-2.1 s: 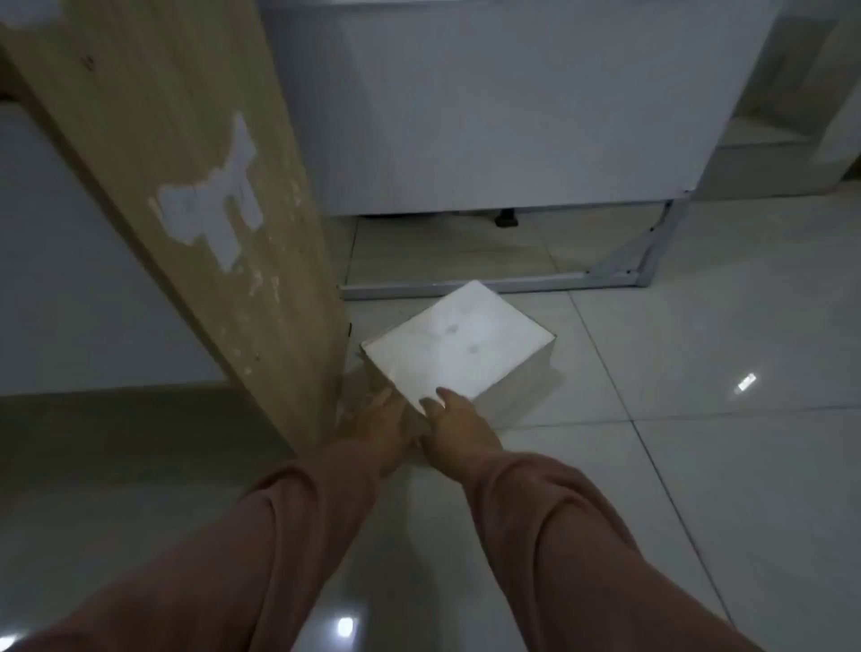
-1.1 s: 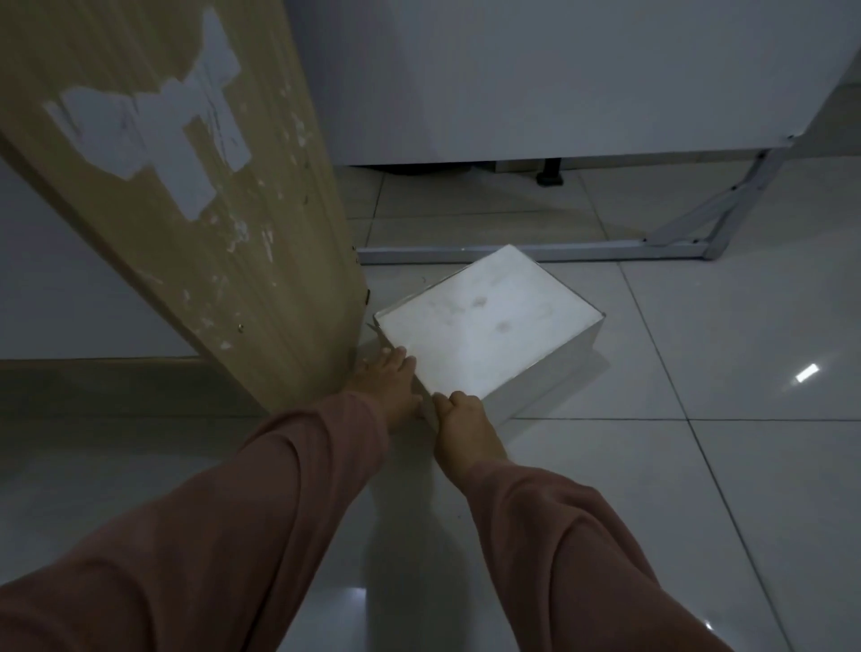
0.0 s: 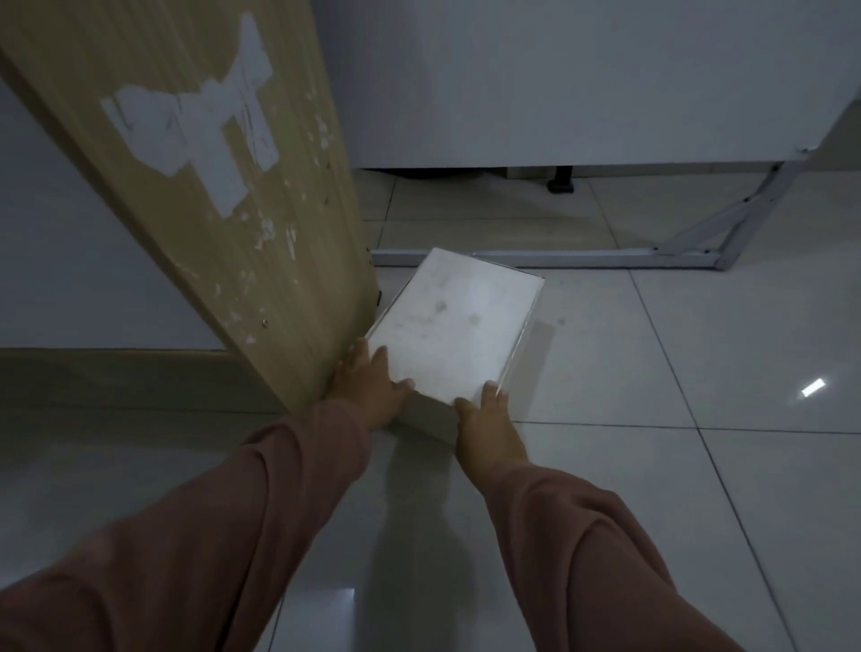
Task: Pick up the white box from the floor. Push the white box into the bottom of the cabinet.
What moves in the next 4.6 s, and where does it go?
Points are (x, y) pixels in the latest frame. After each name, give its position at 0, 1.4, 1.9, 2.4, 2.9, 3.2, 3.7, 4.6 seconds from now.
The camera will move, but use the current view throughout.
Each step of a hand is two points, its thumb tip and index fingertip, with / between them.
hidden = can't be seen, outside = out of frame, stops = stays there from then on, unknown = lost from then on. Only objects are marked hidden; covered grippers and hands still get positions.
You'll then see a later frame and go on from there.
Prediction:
white cardboard box: (453, 331) (453, 337) (435, 390) (433, 404) (437, 406) (446, 402) (445, 423) (398, 521)
left hand: (411, 377)/(380, 344) (395, 372)/(374, 355) (373, 427)/(353, 403) (368, 435)/(371, 436) (354, 413)/(394, 429) (367, 408)/(399, 427) (373, 442)/(395, 450) (281, 543)/(329, 541)
right hand: (474, 427)/(456, 402) (516, 403)/(539, 365) (506, 474)/(531, 429) (519, 474)/(523, 465) (516, 486)/(514, 469) (529, 484)/(517, 467) (537, 502)/(517, 468) (530, 644)/(504, 581)

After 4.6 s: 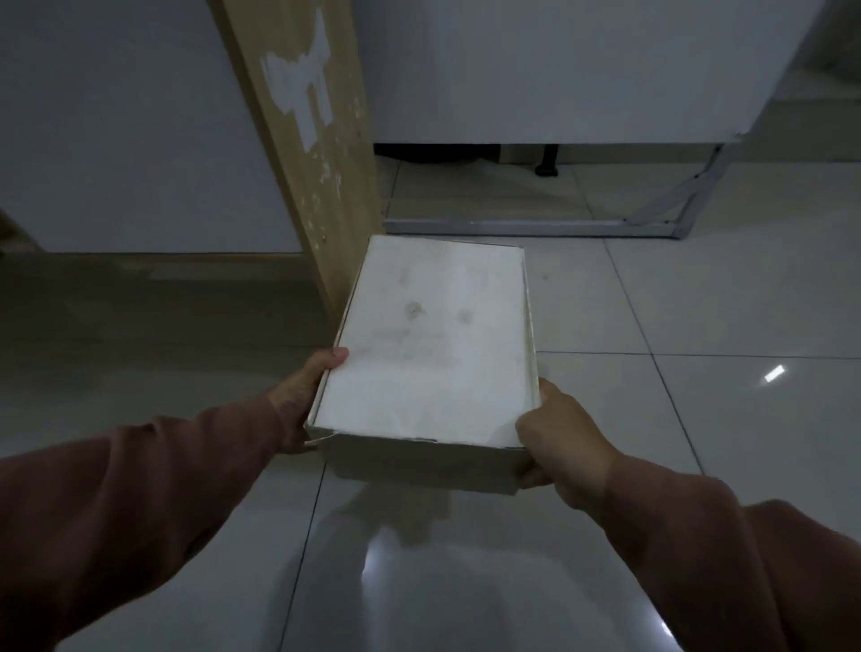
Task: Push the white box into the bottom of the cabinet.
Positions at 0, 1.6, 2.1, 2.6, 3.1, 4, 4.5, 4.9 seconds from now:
white cardboard box: (433, 343) (140, 414) (198, 413) (223, 409) (217, 407) (240, 358) (236, 364) (248, 340)
right hand: (518, 415)/(502, 381) (247, 487)/(218, 435) (265, 473)/(255, 431) (269, 479)/(283, 427) (247, 476)/(248, 436) (281, 434)/(254, 407) (251, 472)/(237, 419) (273, 441)/(258, 393)

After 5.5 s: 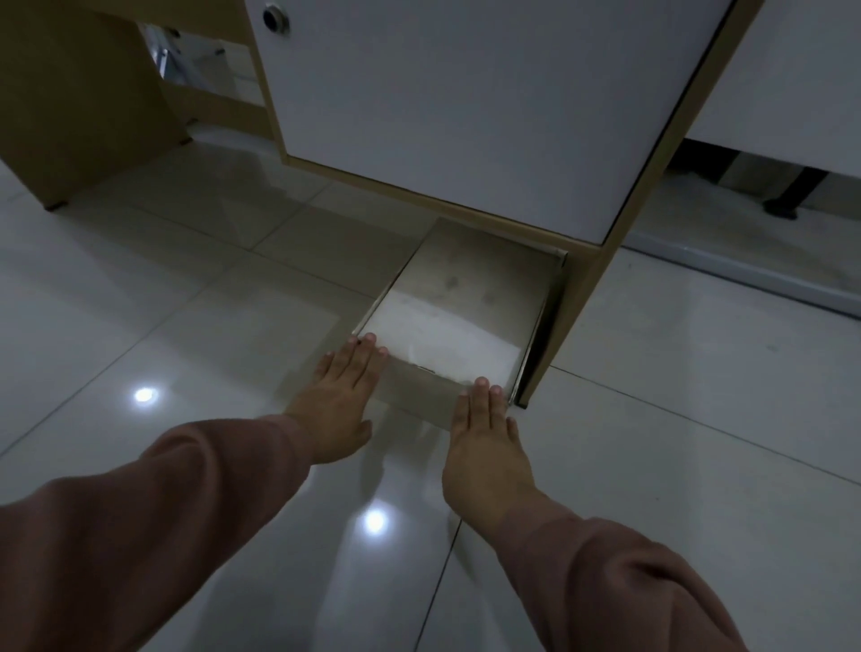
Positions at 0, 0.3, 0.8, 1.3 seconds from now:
white cardboard box: (459, 309) (466, 296) (478, 280) (484, 269)
left hand: (375, 418)/(379, 341) (384, 409)/(389, 329) (398, 387)/(405, 310) (410, 367)/(417, 295)
right hand: (463, 451)/(470, 384) (478, 432)/(479, 371) (489, 403)/(493, 346) (488, 382)/(500, 331)

